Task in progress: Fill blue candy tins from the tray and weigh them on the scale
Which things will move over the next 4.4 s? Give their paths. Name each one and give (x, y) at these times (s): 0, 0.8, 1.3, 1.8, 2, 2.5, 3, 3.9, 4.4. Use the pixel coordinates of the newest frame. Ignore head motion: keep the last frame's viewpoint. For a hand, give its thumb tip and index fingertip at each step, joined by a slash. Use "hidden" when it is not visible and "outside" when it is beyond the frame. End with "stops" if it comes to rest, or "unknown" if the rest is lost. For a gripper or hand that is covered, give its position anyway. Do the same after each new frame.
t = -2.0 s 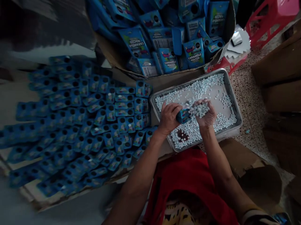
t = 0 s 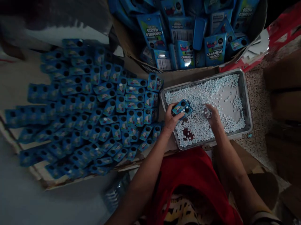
blue candy tin: (180, 108) (192, 107) (194, 103) (205, 106) (207, 110) (207, 112) (205, 119) (188, 136) (188, 136)
blue candy tin: (188, 111) (188, 111) (188, 111) (188, 111) (188, 111) (188, 111) (188, 111) (185, 111) (200, 117)
left hand: (184, 112)/(179, 106) (192, 112)/(191, 101) (197, 107)/(197, 97) (206, 111)/(204, 102) (208, 114)/(207, 104) (208, 115)/(207, 107) (204, 122)/(206, 114) (185, 116)/(180, 109) (198, 118)/(199, 113)
right hand: (208, 104)/(208, 106) (225, 88)/(217, 97) (231, 92)/(228, 95) (240, 99)/(240, 100) (245, 97)/(243, 96) (227, 105)/(226, 107) (227, 108)/(228, 107) (202, 105)/(205, 108) (225, 101)/(219, 109)

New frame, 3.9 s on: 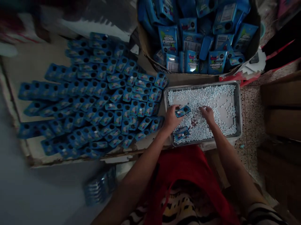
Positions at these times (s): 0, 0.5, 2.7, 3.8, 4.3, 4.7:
blue candy tin: (182, 111) (194, 117) (184, 106) stops
small silver digital scale: (252, 59) (252, 59) (252, 59) (256, 90) (208, 110) (196, 114)
left hand: (182, 116)/(178, 109) (193, 119)/(194, 115) (182, 110)/(186, 106) (169, 108)/(167, 99) (206, 101)/(205, 106) (178, 122)/(181, 119)
right hand: (198, 108)/(200, 111) (217, 105)/(212, 112) unknown

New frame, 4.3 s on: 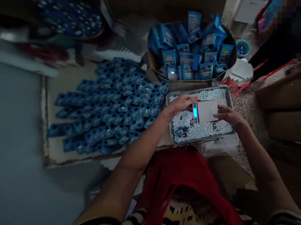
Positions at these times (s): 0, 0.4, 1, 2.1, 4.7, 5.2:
small silver digital scale: (206, 111) (190, 118) (167, 126) (153, 156) (159, 137) (159, 137)
left hand: (198, 95)/(199, 102) (177, 115)/(180, 114) (154, 128)/(157, 120) (145, 157)/(148, 158) unknown
right hand: (214, 116)/(210, 107) (197, 118)/(194, 110) (169, 124)/(169, 116) (164, 140)/(163, 139) (189, 120)/(192, 117) (186, 131)/(188, 127)

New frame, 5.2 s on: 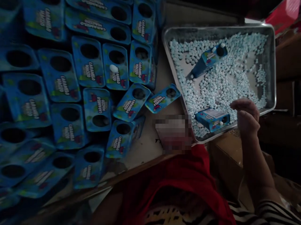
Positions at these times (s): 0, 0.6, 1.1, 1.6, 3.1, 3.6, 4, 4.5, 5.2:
blue candy tin: (213, 119) (213, 119) (213, 119) (213, 119) (213, 119) (215, 118) (195, 130) (179, 138) (176, 138)
right hand: (241, 112)/(237, 104) (209, 149)/(207, 145) (180, 141)/(184, 129) (178, 149)/(175, 138) (225, 122)/(226, 120) (212, 126)/(217, 113) (191, 142)/(193, 121) (171, 152)/(163, 132) (167, 152)/(161, 131)

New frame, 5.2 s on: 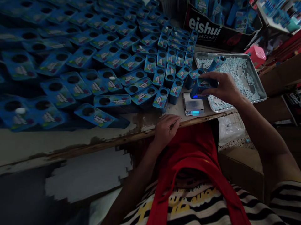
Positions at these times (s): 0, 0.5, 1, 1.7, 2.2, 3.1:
blue candy tin: (202, 88) (199, 91) (196, 97) stops
left hand: (179, 120)/(182, 120) (179, 120)/(181, 121) (177, 120)/(180, 120) (179, 119)/(180, 117) (191, 107)/(184, 93) (193, 111)/(187, 96)
right hand: (198, 94)/(197, 79) (196, 98)/(193, 84) (211, 93)/(214, 80) (221, 89)/(224, 89) (218, 95)/(220, 93) (202, 96)/(204, 90)

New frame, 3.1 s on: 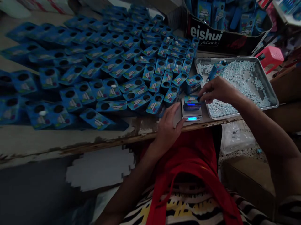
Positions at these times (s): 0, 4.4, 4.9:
right hand: (196, 103)/(199, 96) (222, 114)/(230, 96) (217, 94)/(218, 93)

